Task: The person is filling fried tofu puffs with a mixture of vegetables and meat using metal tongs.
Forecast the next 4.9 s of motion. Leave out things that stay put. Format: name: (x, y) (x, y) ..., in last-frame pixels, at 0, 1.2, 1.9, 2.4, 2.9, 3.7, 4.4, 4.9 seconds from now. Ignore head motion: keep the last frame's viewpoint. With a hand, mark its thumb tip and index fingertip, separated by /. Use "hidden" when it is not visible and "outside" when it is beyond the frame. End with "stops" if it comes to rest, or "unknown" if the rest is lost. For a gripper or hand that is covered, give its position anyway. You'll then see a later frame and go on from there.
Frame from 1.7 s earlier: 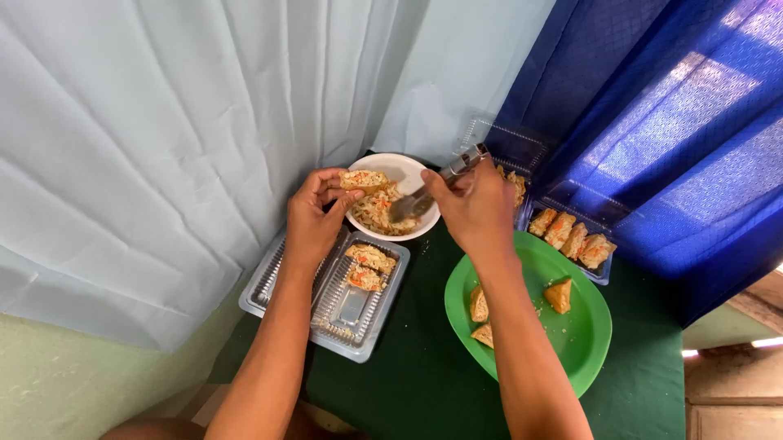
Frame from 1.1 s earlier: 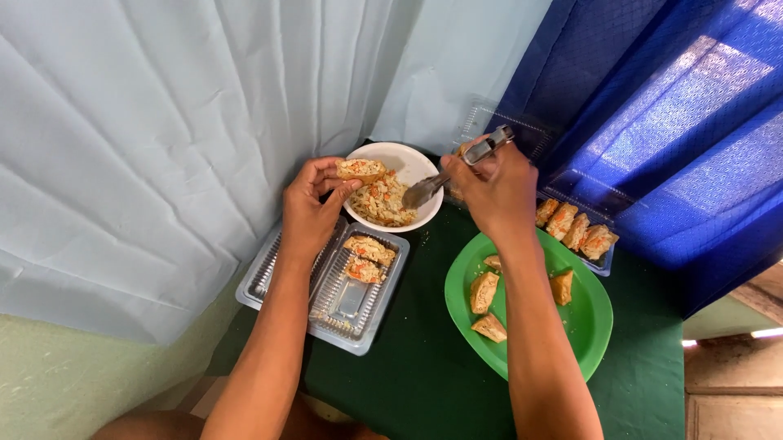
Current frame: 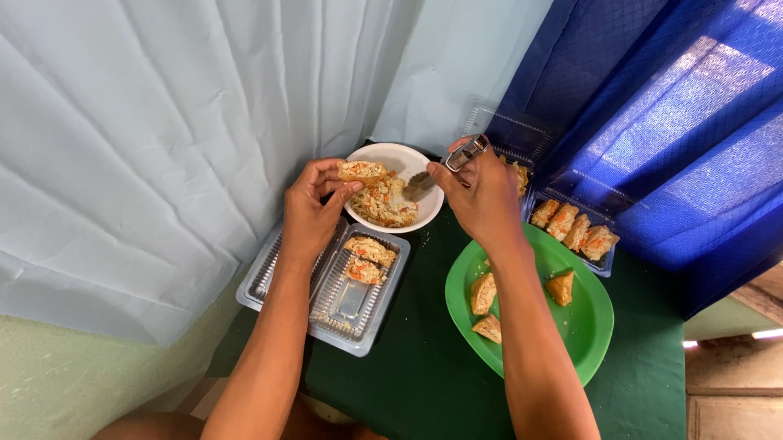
metal tongs: (445, 167) (447, 169) (476, 143) (456, 148) (445, 156) (463, 163) (446, 167) (479, 150)
right hand: (433, 169)/(454, 155) (437, 177)/(451, 162) (493, 132)/(503, 125) (468, 139)/(483, 128) (467, 134)/(472, 143) (456, 154)/(480, 149) (436, 169)/(455, 164) (489, 140)/(503, 134)

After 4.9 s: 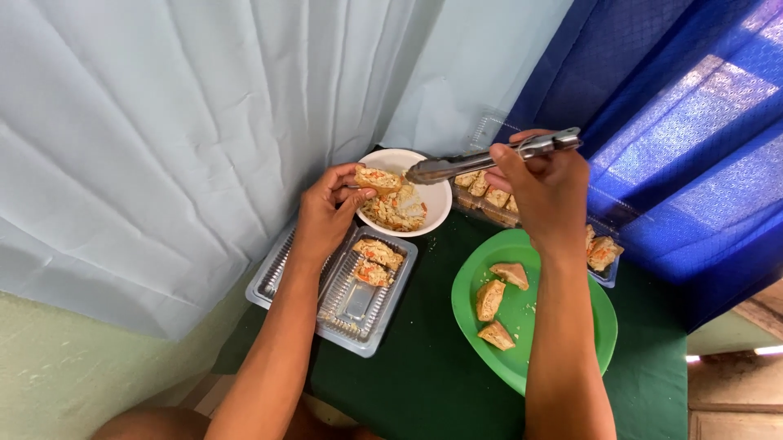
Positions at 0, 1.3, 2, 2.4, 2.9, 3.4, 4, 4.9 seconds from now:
metal tongs: (489, 158) (445, 167) (457, 167) (489, 158) (456, 172) (462, 176) (457, 174) (471, 154)
right hand: (500, 148)/(513, 143) (469, 148)/(469, 164) (481, 150)/(482, 166) (515, 139)/(516, 153) (448, 171)/(469, 158) (449, 174)/(472, 174) (445, 172)/(470, 164) (489, 143)/(500, 138)

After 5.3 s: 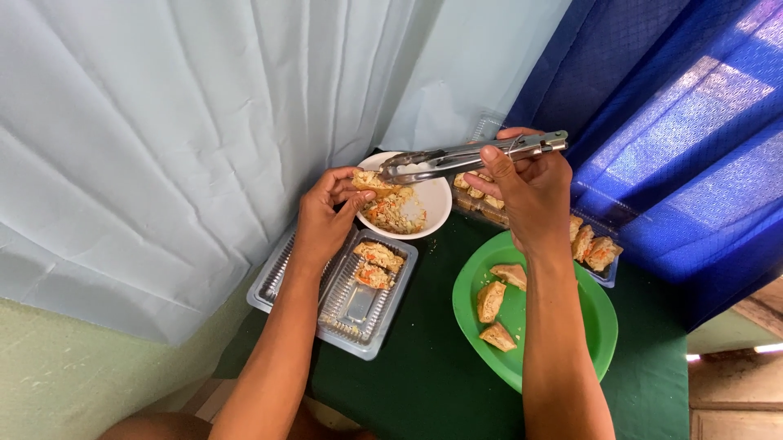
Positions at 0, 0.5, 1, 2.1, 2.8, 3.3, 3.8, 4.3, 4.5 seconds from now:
metal tongs: (472, 156) (449, 166) (484, 149) (473, 155) (437, 174) (470, 163) (422, 180) (436, 172) (427, 180)
right hand: (490, 146)/(501, 137) (474, 147)/(476, 156) (510, 135)/(518, 136) (501, 134)/(501, 144) (429, 171)/(457, 157) (460, 158)/(483, 153) (412, 186)/(426, 171) (428, 171)/(447, 161) (425, 173)/(441, 168)

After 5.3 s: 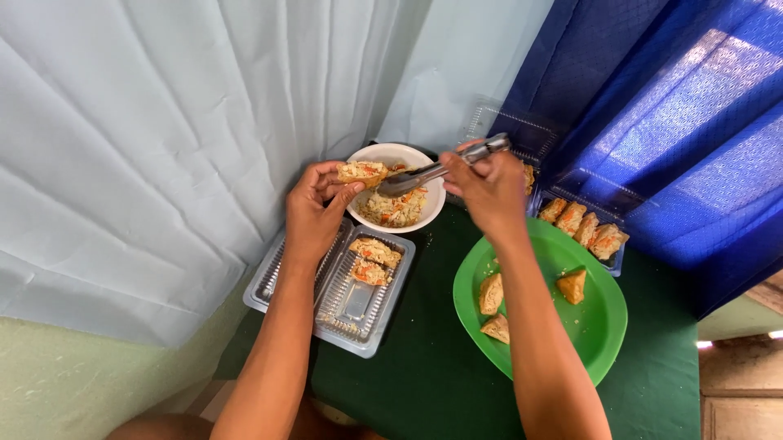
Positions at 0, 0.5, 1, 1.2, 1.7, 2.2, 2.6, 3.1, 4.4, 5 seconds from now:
metal tongs: (442, 167) (468, 146) (452, 151) (453, 148) (437, 162) (449, 153) (436, 171) (424, 175) (465, 142) (444, 164)
right hand: (445, 156)/(458, 155) (496, 131)/(502, 130) (477, 139)/(484, 135) (480, 136)/(487, 134) (463, 139)/(465, 158) (473, 130)/(476, 146) (438, 156)/(457, 158) (414, 170)/(435, 162) (495, 127)/(504, 126) (468, 143)/(471, 157)

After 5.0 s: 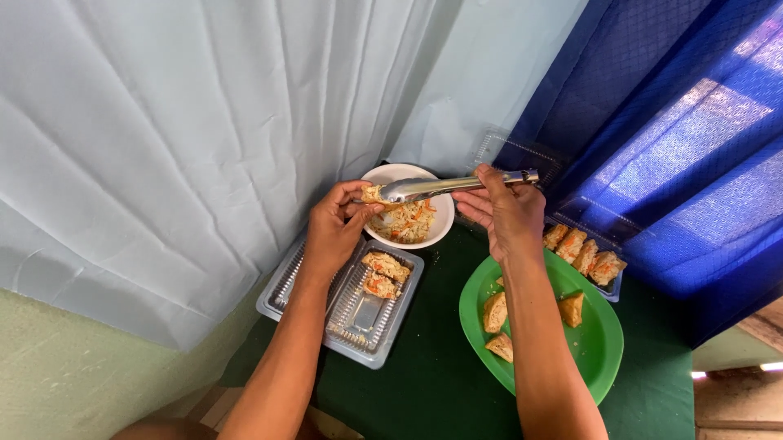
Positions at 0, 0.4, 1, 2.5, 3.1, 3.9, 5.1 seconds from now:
metal tongs: (458, 185) (478, 170) (465, 174) (442, 194) (437, 199) (462, 172) (447, 183)
left hand: (382, 206)/(373, 185) (381, 208)/(371, 184) (379, 207)/(369, 181) (371, 200)/(357, 179) (372, 201)/(358, 179) (379, 208)/(371, 182) (379, 206)/(369, 183)
right hand: (482, 166)/(483, 179) (507, 155)/(512, 160) (505, 156)/(502, 167) (437, 185)/(460, 178) (439, 192)/(450, 187) (487, 160)/(494, 159) (474, 164)/(473, 179)

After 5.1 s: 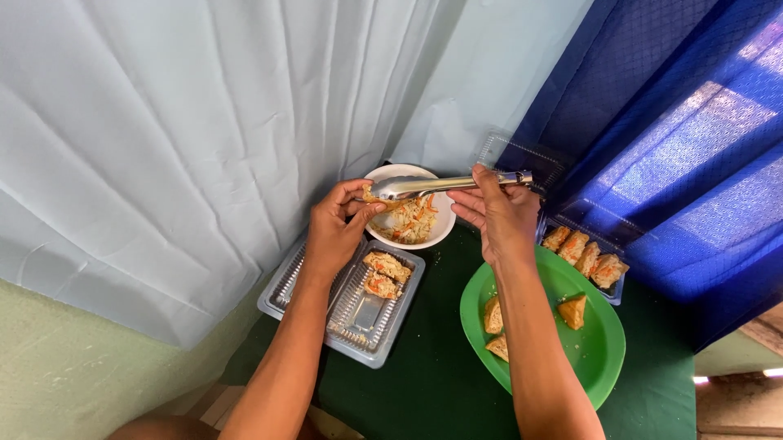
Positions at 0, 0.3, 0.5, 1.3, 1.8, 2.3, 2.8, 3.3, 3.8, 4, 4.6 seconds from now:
metal tongs: (450, 185) (451, 185) (455, 178) (490, 168) (448, 233) (449, 242) (437, 242) (473, 230) (474, 180) (475, 181) (480, 169)
stuffed fried tofu puff: (382, 198) (381, 198) (385, 197) (385, 200) (385, 229) (387, 254) (386, 261) (358, 236) (370, 199) (379, 185) (385, 180)
left hand: (383, 207)/(373, 184) (385, 208)/(374, 183) (385, 207)/(373, 183) (381, 213)/(369, 188) (383, 243)/(372, 216) (384, 266)/(374, 241) (381, 276)/(374, 249) (354, 251)/(344, 222) (368, 214)/(357, 187) (377, 199)/(364, 171) (384, 194)/(372, 169)
right hand: (477, 166)/(477, 181) (477, 167)/(476, 182) (489, 162)/(485, 178) (515, 146)/(519, 161) (454, 240)/(472, 220) (454, 254)/(479, 233) (447, 256)/(468, 235) (486, 229)/(509, 222) (493, 170)/(510, 166) (493, 172)/(512, 167) (502, 162)/(517, 153)

